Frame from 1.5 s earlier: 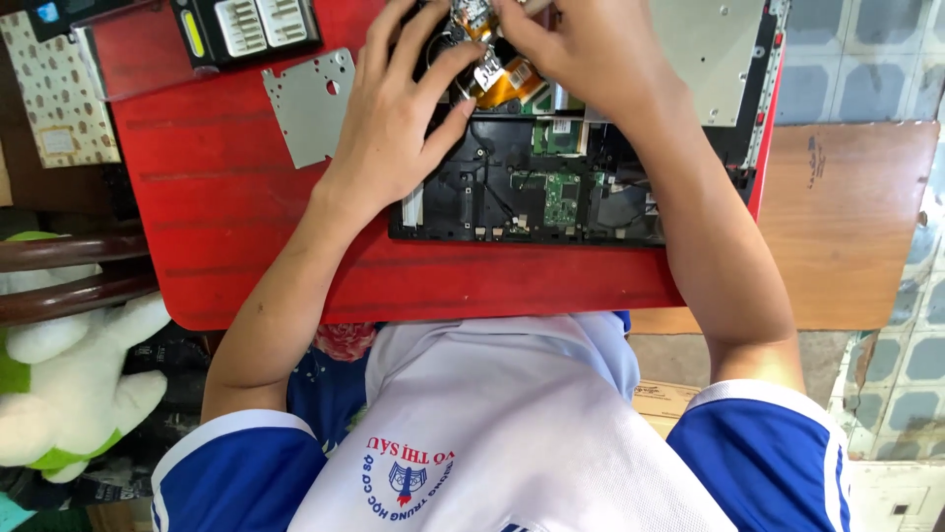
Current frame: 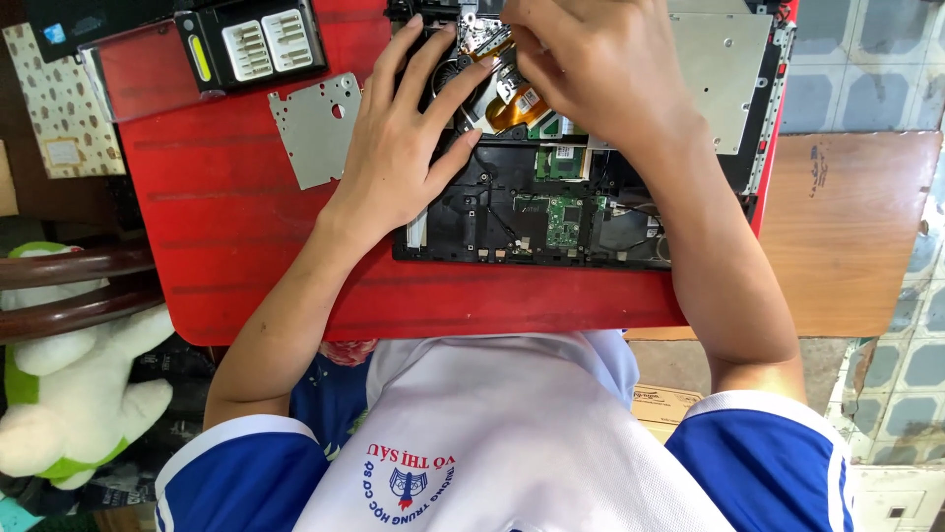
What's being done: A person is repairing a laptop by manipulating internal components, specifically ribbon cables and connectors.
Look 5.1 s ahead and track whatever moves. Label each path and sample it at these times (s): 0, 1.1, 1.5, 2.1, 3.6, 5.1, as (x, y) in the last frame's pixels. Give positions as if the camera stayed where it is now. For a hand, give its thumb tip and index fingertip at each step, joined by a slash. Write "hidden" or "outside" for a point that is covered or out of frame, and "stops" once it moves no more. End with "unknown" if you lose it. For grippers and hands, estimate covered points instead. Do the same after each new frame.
optical drive mechanism with orange ribbon cables: (502, 81) (515, 80) (526, 80) (523, 76) (523, 83) (526, 85)
white precision screwdriver: hidden hidden hidden (631, 51) (591, 72) (595, 73)
left hand: (481, 120)/(485, 63) (486, 123)/(497, 59) (544, 158)/(564, 107) (542, 158)/(561, 104) stops
right hand: (535, 23)/(522, 21) (555, 25)/(552, 23) unknown

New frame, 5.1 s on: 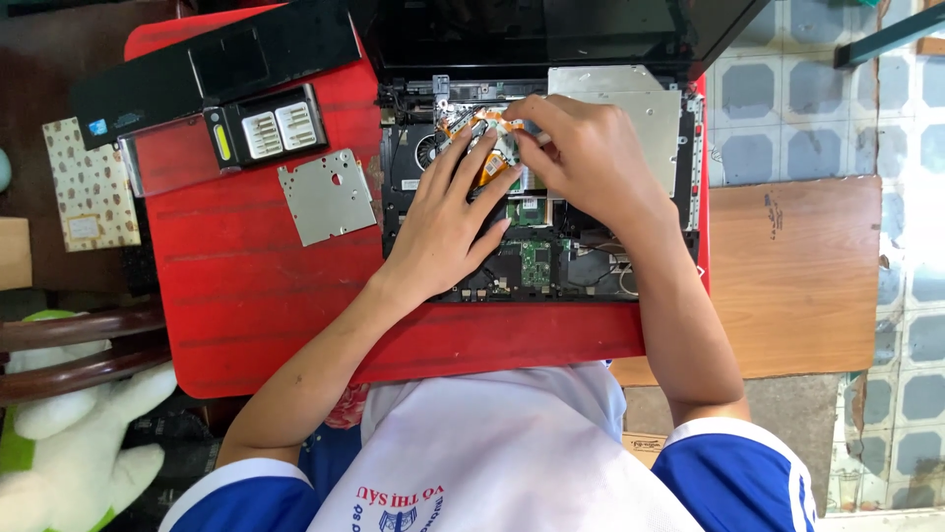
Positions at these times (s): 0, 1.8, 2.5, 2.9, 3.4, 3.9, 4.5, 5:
white precision screwdriver: (542, 137) hidden hidden hidden hidden (564, 119) (555, 112) (552, 105)

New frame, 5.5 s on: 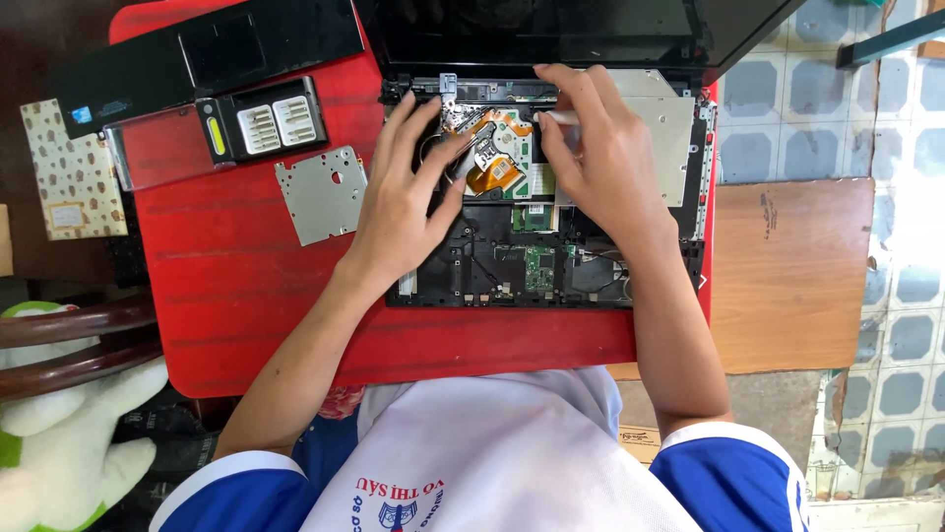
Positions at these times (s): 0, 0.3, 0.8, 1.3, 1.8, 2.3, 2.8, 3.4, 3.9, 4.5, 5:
white precision screwdriver: (565, 117) (574, 112) (571, 121) (571, 118) (571, 118) (565, 118) (563, 120) (563, 130) (560, 129) (569, 144) (558, 151)
left hand: (462, 172)/(468, 133) (462, 172)/(457, 118) (463, 171)/(452, 116) (464, 173)/(457, 118) (461, 172)/(470, 125) (461, 173)/(470, 125) (461, 172)/(470, 126) (460, 172)/(468, 125) (462, 174)/(458, 122) (459, 173)/(471, 146) (461, 173)/(468, 144)
right hand: (547, 112)/(539, 75) (551, 107)/(553, 83) (551, 119)/(549, 100) (552, 115)/(552, 92) (554, 116)/(548, 93) (549, 115)/(545, 92) (545, 114)/(536, 88) (545, 123)/(539, 95) (543, 125)/(532, 89) (534, 135)/(537, 114) (537, 145)/(524, 119)

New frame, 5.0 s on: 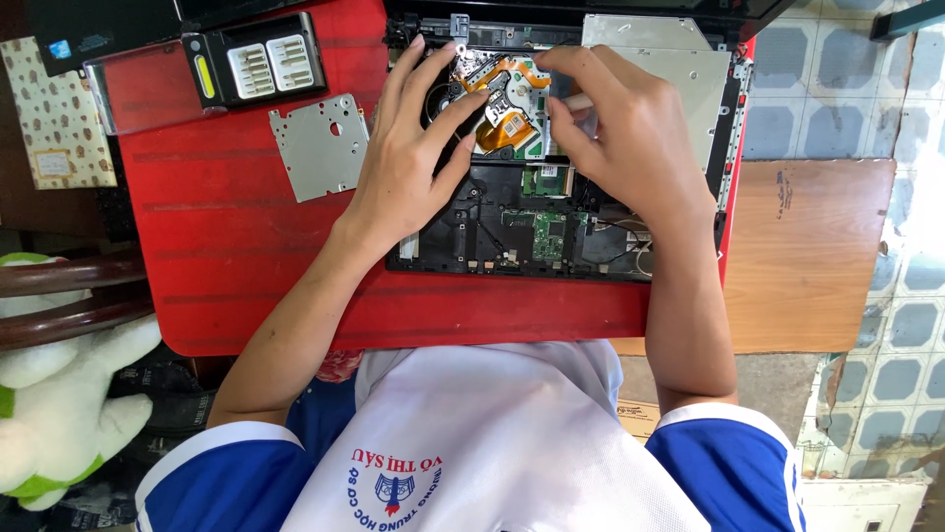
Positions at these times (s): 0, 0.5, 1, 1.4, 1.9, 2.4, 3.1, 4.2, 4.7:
white precision screwdriver: (579, 102) (582, 104) (581, 105) (577, 136) (576, 142) (577, 137) (576, 140) (566, 136) (568, 141)
left hand: (470, 127)/(479, 93) (479, 136)/(498, 105) (500, 155)/(517, 113) stops
right hand: (557, 95)/(544, 63) (552, 99)/(549, 80) (551, 99)/(547, 82) (548, 131)/(541, 114) (551, 143)/(542, 122) (551, 139)/(544, 117) (549, 140)/(545, 116) (540, 138)/(547, 119) (559, 148)/(529, 108)

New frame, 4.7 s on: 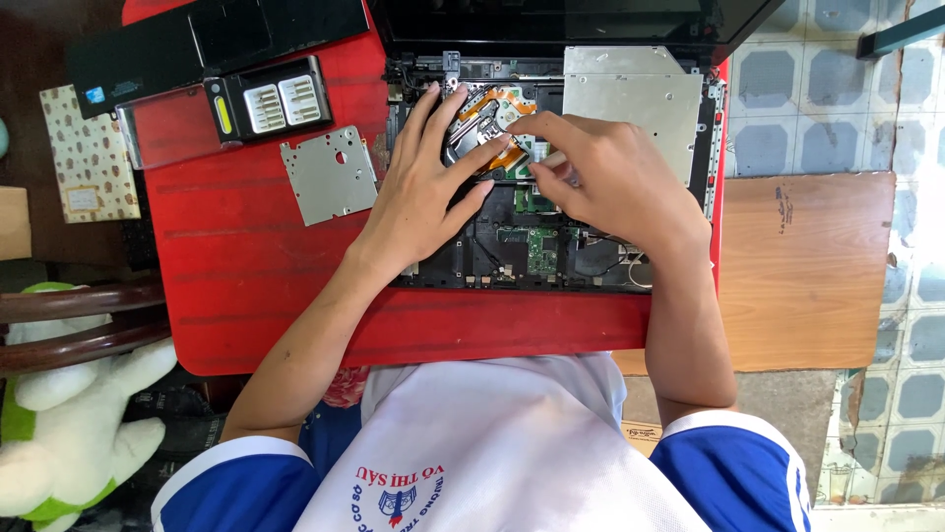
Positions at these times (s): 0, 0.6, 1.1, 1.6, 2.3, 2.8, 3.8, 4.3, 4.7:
white precision screwdriver: (554, 160) (556, 159) (553, 161) (553, 159) (555, 161) (558, 161) (544, 128) (548, 123) (542, 117)
left hand: (489, 177)/(505, 134) (489, 177)/(506, 132) (489, 177)/(506, 133) (489, 176)/(507, 131) (489, 176)/(505, 133) (489, 179)/(501, 136) (441, 132)/(446, 100) (432, 128)/(448, 110) (447, 141)/(452, 109)
right hand: (546, 166)/(516, 131) (537, 155)/(522, 133) (536, 162)/(519, 132) (549, 163)/(514, 136) (532, 159)/(511, 137) (550, 167)/(513, 129) (523, 123)/(515, 104) (530, 120)/(518, 87) (514, 120)/(503, 86)

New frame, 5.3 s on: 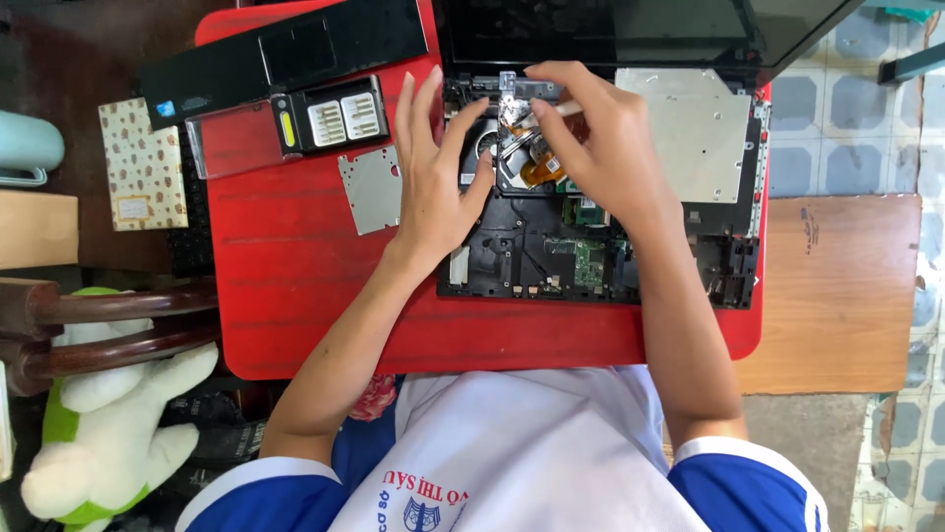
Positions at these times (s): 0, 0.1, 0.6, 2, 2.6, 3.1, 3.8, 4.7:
white precision screwdriver: (565, 109) (565, 108) (560, 121) (570, 127) (605, 126) (606, 118) (551, 121) hidden
left hand: (482, 145)/(486, 102) (483, 144)/(481, 98) (478, 142)/(473, 93) (469, 135)/(466, 90) (470, 133)/(472, 97) (475, 141)/(486, 113) (492, 147)/(501, 132) (494, 146)/(505, 133)
right hand: (538, 97)/(527, 69) (536, 102)/(529, 81) (534, 108)/(526, 97) (551, 108)/(544, 100) (607, 109)/(605, 69) (603, 104)/(617, 66) (540, 121)/(525, 105) (527, 117)/(516, 98)

